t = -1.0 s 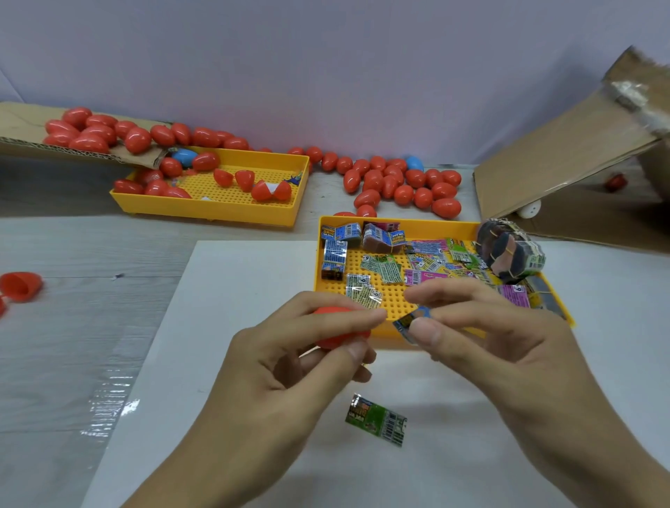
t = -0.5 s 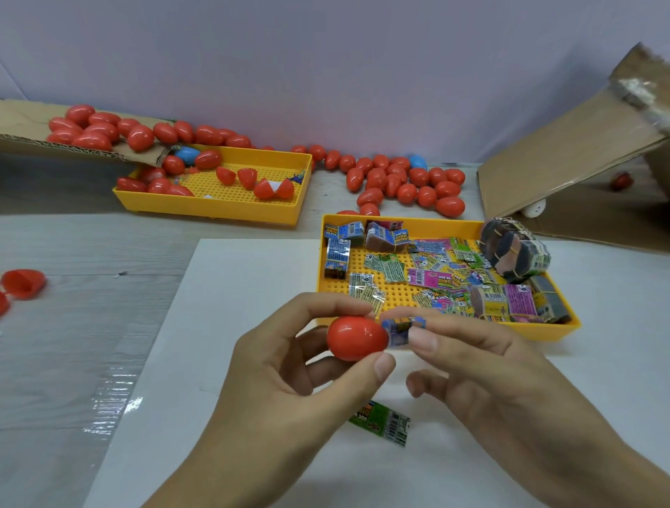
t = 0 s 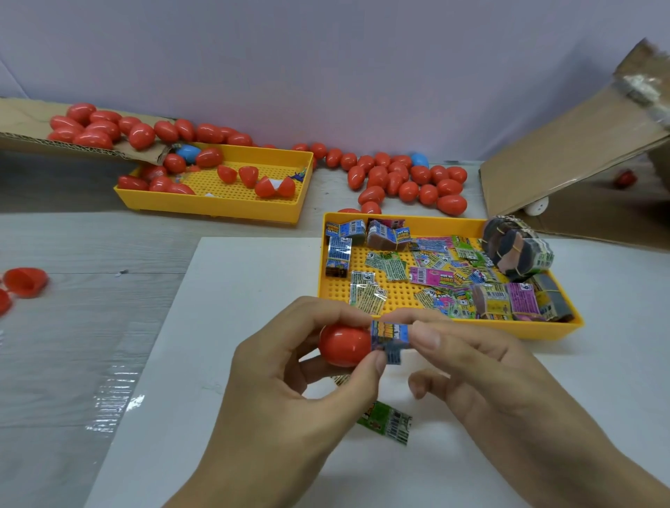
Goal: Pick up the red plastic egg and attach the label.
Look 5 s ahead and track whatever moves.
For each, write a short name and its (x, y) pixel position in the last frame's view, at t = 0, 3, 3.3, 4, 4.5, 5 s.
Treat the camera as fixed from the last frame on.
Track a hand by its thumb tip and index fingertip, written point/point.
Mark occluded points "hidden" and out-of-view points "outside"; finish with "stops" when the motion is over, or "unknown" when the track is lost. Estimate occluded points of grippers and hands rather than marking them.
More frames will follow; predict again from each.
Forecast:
red plastic egg: (347, 345) (394, 354) (395, 357) (391, 349) (394, 353) (396, 354)
blue sleeve label: (389, 339) (416, 367) (417, 369) (411, 364) (414, 371) (415, 371)
right hand: (423, 351)/(372, 353) (413, 342)/(382, 348) (411, 342)/(385, 355) (402, 342)/(379, 344) (395, 360)/(383, 344) (410, 350)/(388, 352)

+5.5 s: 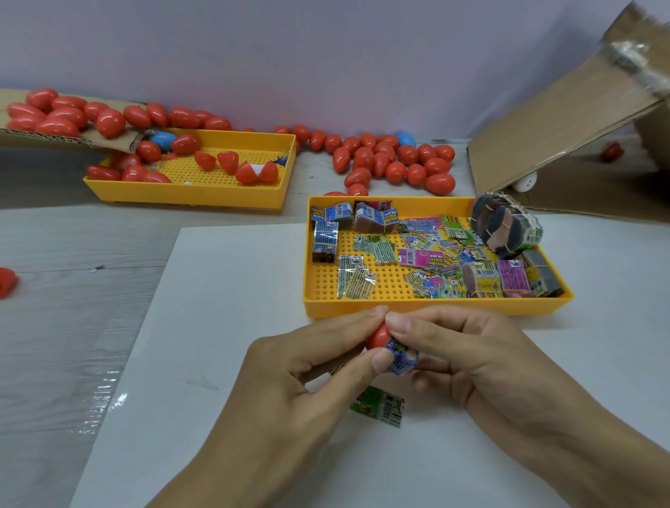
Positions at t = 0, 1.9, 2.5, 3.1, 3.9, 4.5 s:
red plastic egg: (384, 340) (376, 316) hidden hidden hidden hidden
blue sleeve label: (402, 357) (379, 315) hidden hidden hidden hidden
red plastic egg: (341, 160) (341, 160) (341, 160) (341, 160) (341, 160) (355, 143)
left hand: (389, 368)/(398, 304) (378, 348)/(377, 291) unknown
right hand: (395, 332)/(377, 339) (389, 346)/(387, 271) unknown

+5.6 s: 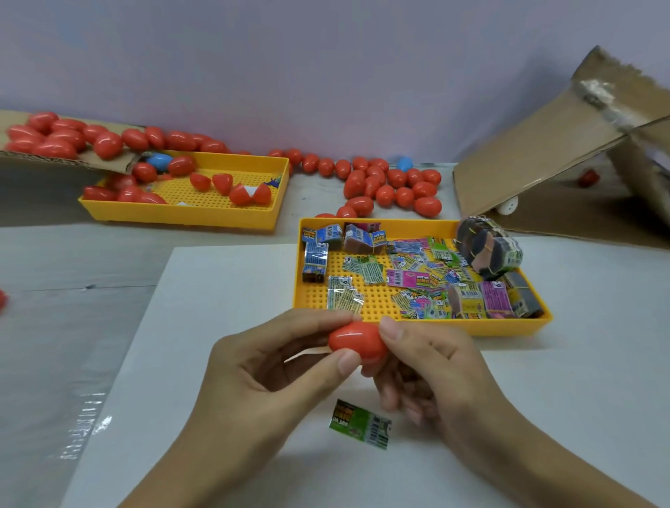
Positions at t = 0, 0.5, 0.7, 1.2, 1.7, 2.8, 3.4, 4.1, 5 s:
red plastic egg: (358, 342) (346, 341) (353, 356) (371, 349) (356, 352) (296, 296) (286, 337) (293, 369) (281, 354)
yellow sleeve label: (329, 376) (329, 376) (329, 376) (329, 376) (329, 376) (329, 376) (384, 335) (348, 342) (370, 336)
left hand: (352, 361)/(359, 308) (351, 341)/(355, 306) (371, 374)/(366, 315) (360, 360)/(364, 338) (347, 330)/(358, 341) (300, 324)/(293, 273) (306, 339)/(335, 340) (349, 359)/(349, 376) (376, 363)/(359, 308)
right hand: (386, 319)/(365, 375) (367, 343)/(353, 411) (384, 323)/(375, 402) (391, 316)/(368, 387) (362, 382)/(348, 335) (347, 385)/(325, 342) (389, 346)/(400, 369) (375, 361)/(360, 346) (366, 378)/(396, 385)

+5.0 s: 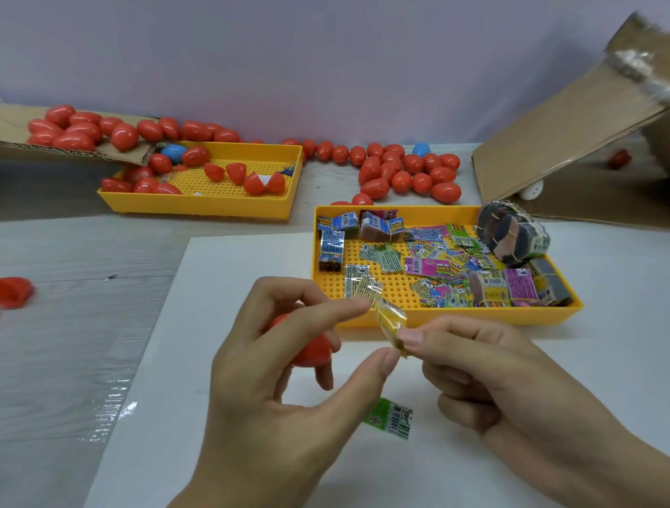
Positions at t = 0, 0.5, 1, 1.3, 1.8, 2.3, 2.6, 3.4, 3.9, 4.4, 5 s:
red plastic egg: (301, 341) (317, 356) (314, 361) (316, 371) (313, 355) (315, 364) (337, 385) (336, 345) (367, 345) (373, 347) (373, 350)
yellow sleeve label: (390, 324) (386, 331) (383, 339) (374, 344) (393, 338) (387, 336) (397, 354) (405, 333) (407, 338) (401, 338) (407, 342)
left hand: (400, 350)/(381, 294) (415, 363)/(393, 330) (381, 351)/(377, 367) (369, 330)/(367, 376) (388, 360)/(376, 341) (385, 357)/(391, 348) (402, 383)/(403, 391) (357, 389)/(374, 315) (408, 372)/(391, 320) (401, 374)/(399, 311) (402, 376)/(396, 307)
right hand: (389, 366)/(420, 374) (381, 378)/(392, 374) (401, 369)/(385, 369) (381, 384)/(375, 363) (399, 357)/(395, 349) (411, 357)/(390, 364) (415, 355)/(400, 371) (433, 334)/(401, 336) (421, 333)/(405, 354) (415, 333)/(412, 367) (411, 331)/(401, 360)

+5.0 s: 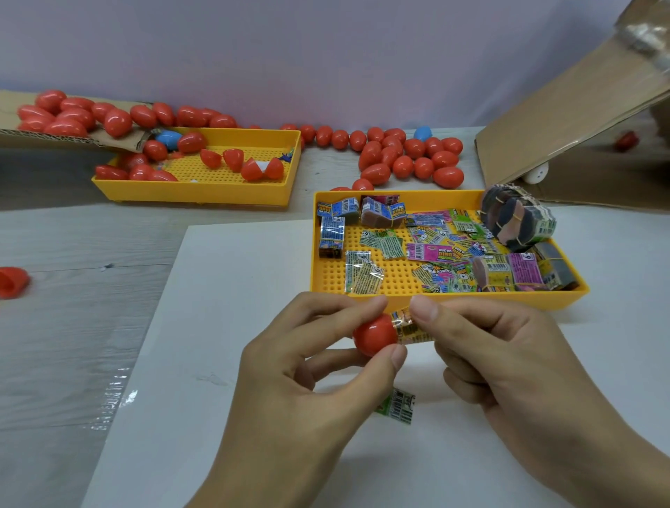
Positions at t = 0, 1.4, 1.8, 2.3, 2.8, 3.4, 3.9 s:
red plastic egg: (376, 335) (398, 340) (397, 338) (400, 340) (397, 341) (378, 323) (380, 317)
yellow sleeve label: (410, 327) (422, 344) (419, 346) (420, 349) (416, 347) (388, 321) (385, 314)
left hand: (406, 360)/(399, 291) (421, 364)/(417, 314) (405, 355)/(398, 305) (397, 358)/(399, 303) (411, 362)/(401, 301) (387, 349)/(385, 295) (390, 353)/(381, 297)
right hand: (415, 315)/(404, 345) (422, 332)/(401, 325) (396, 337)/(398, 322) (403, 341)/(400, 326) (401, 349)/(402, 322) (390, 352)/(393, 270) (394, 348)/(397, 281)

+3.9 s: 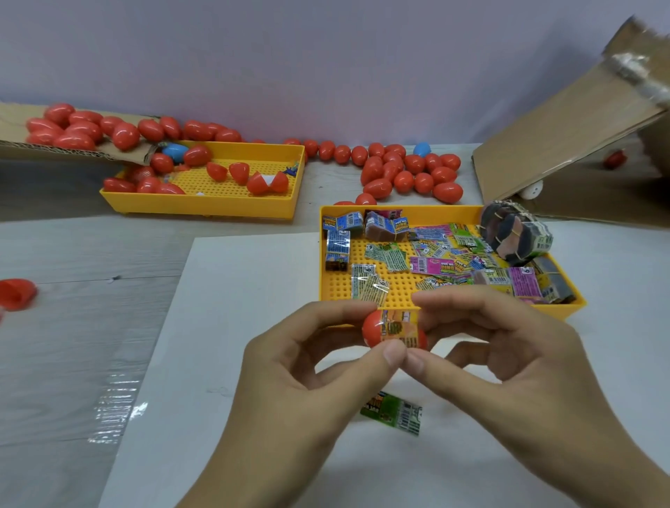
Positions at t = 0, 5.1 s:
red plastic egg: (326, 151) (354, 146)
left hand: (405, 366)/(394, 312) (354, 145)/(358, 119)
right hand: (408, 361)/(409, 296) (383, 296)/(370, 319)

